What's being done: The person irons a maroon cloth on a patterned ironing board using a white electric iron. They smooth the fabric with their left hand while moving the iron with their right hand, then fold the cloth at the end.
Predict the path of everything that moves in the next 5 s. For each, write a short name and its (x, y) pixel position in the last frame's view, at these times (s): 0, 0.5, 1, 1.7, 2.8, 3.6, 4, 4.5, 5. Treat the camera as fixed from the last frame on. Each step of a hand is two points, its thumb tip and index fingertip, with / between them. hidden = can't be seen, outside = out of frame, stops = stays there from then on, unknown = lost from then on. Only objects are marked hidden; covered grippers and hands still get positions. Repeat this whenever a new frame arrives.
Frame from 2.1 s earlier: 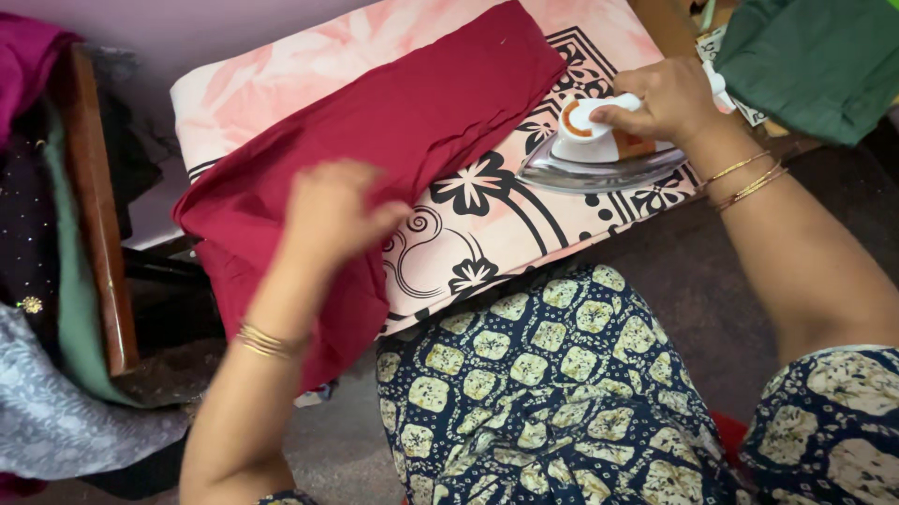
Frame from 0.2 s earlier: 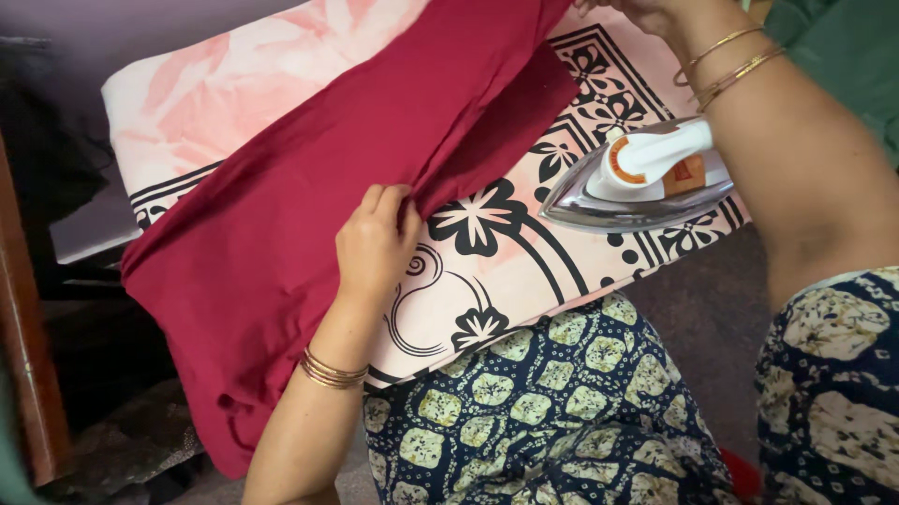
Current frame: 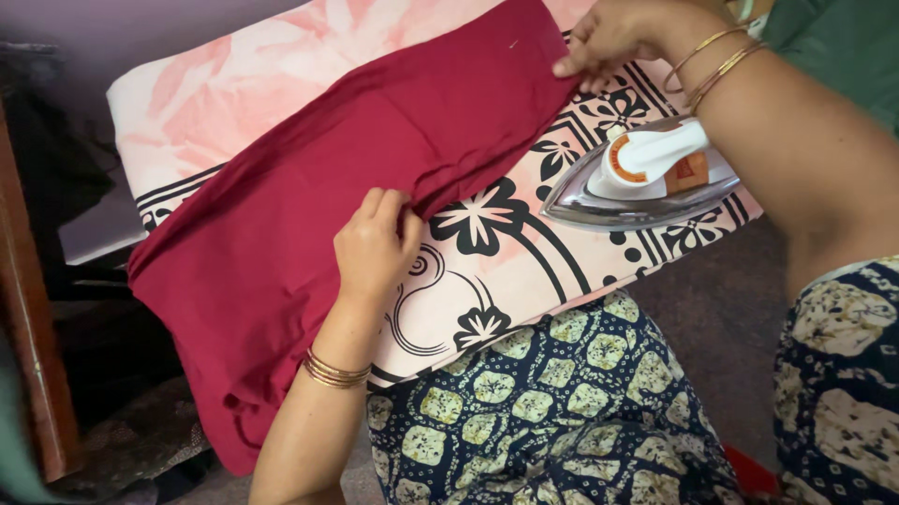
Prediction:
maroon garment: (320, 189) (292, 205) (290, 208) (284, 200) (324, 189) (322, 188) (299, 192) (324, 199) (321, 194)
left hand: (406, 206)/(404, 198) (353, 174)/(361, 182) (346, 175)/(354, 183) (348, 179)/(343, 172) (431, 223)/(425, 207) (436, 213)/(407, 156) (380, 202)/(384, 180) (436, 221)/(428, 193) (426, 215)/(413, 205)
right hand: (557, 61)/(573, 64) (566, 84)/(549, 74) (545, 112)/(561, 103) (543, 104)/(528, 93) (565, 40)/(568, 35) (549, 52)/(565, 35) (564, 47)/(574, 41) (568, 66)/(588, 57) (604, 2)/(618, 1)

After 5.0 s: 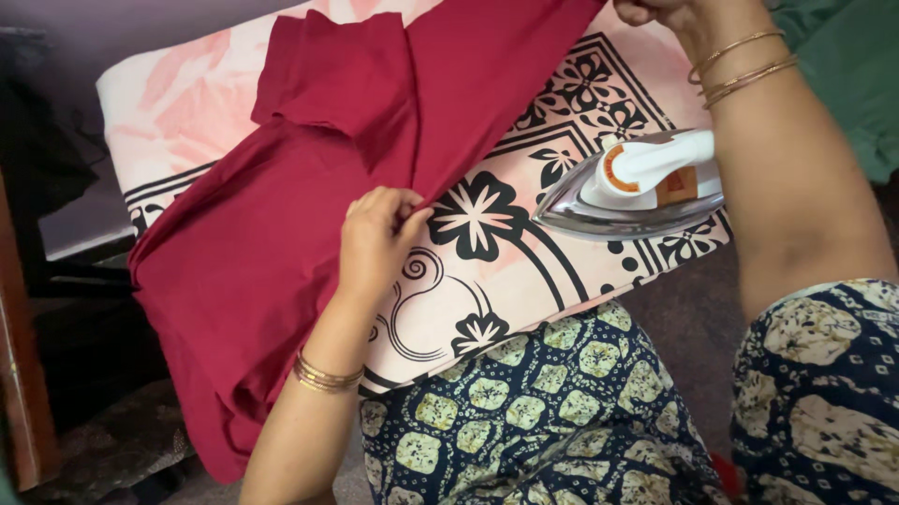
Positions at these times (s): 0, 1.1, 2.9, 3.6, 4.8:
maroon garment: (320, 189) (337, 181) (292, 213) (346, 226) (350, 217)
left hand: (426, 214)/(413, 203) (321, 182)/(319, 180) (256, 193)/(273, 201) (463, 279)/(475, 267) (482, 189)/(496, 171)
right hand: (609, 9)/(623, 9) outside outside outside (616, 120)/(627, 107)

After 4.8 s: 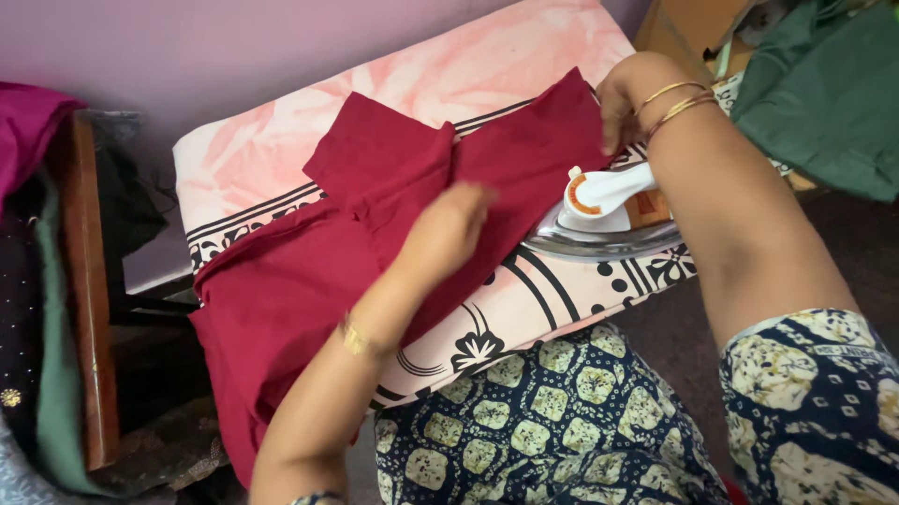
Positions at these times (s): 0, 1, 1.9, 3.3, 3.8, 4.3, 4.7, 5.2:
maroon garment: (362, 245) (414, 223) (376, 216) (374, 222) stops
left hand: (476, 216)/(488, 200) (478, 175)/(470, 152) (475, 230)/(488, 185) (480, 254)/(505, 227) (480, 259)/(508, 232) (467, 242)/(495, 216) (520, 173)/(541, 150) (543, 171)/(522, 120)
right hand: (606, 151)/(619, 138) (581, 62)/(599, 36) (584, 88)/(561, 30) (604, 99)/(613, 84) (594, 104)/(591, 82) (612, 118)/(631, 114) (564, 62)/(584, 74) (568, 84)/(563, 54)

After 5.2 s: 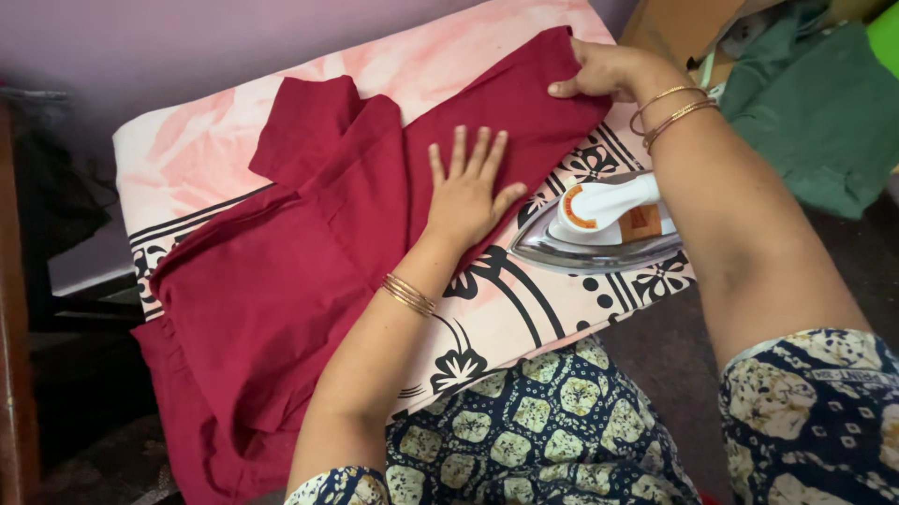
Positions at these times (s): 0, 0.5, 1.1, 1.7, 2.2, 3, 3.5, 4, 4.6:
maroon garment: (344, 241) (343, 245) (347, 244) (350, 240) (353, 240) (348, 243) (340, 245) (333, 250) (302, 246)
left hand: (523, 187)/(500, 131) (505, 193)/(505, 151) (521, 149)/(508, 141) (572, 146)/(567, 99) (586, 146)/(561, 82) (342, 180)/(325, 160) (476, 257)/(469, 209) (387, 338)/(396, 288) (281, 342)/(284, 326)
right hand: (549, 91)/(543, 58) (543, 63)/(554, 59) (598, 128)/(605, 117) (590, 82)/(603, 54) (595, 131)/(560, 66) (588, 130)/(542, 65) (587, 132)/(541, 63) unknown

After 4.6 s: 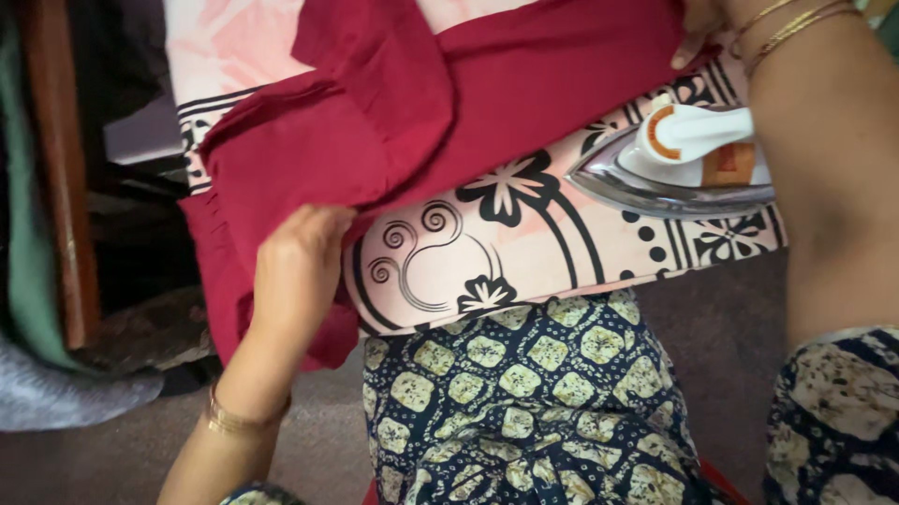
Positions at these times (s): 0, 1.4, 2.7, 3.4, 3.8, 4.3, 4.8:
maroon garment: (372, 140) (357, 134) (401, 158) (401, 156) (365, 159) (368, 161) (376, 155)
left hand: (342, 228)/(347, 213) (484, 121)/(481, 119) (461, 254)/(466, 235) (535, 59)/(532, 53) (463, 50)/(446, 38) (477, 62)/(468, 54) (489, 74)/(475, 59)
right hand: (690, 74)/(676, 21) (693, 79)/(707, 40) (688, 67)/outside (688, 82)/outside (690, 74)/outside (689, 78)/outside (695, 71)/outside

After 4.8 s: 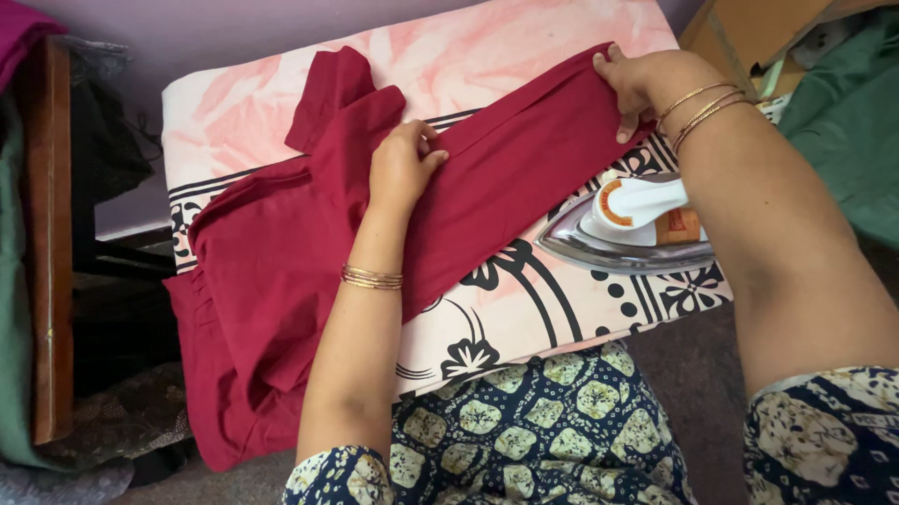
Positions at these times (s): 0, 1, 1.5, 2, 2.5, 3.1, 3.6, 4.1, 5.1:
maroon garment: (341, 236) (340, 231) (327, 228) (365, 229) (370, 230) (368, 232) (370, 234) (364, 235) (381, 221)
white electric iron: (632, 226) (632, 226) (632, 226) (632, 226) (632, 226) (685, 215) (654, 149) (620, 155) (568, 115)
left hand: (444, 155)/(429, 143) (408, 113)/(408, 113) (417, 118)/(420, 110) (504, 151)/(463, 102) (524, 186)/(471, 113) (530, 190)/(477, 112) (530, 191)/(483, 117) (480, 148)/(436, 101) (420, 115)/(406, 115)
right hand: (630, 142)/(598, 51) (628, 142)/(601, 51) (630, 145)/(604, 51) (633, 143)/(605, 53) (637, 45)/(649, 30) (704, 210)/(718, 179) (658, 71)/(686, 39) (621, 74)/(634, 43) (548, 42)/outside

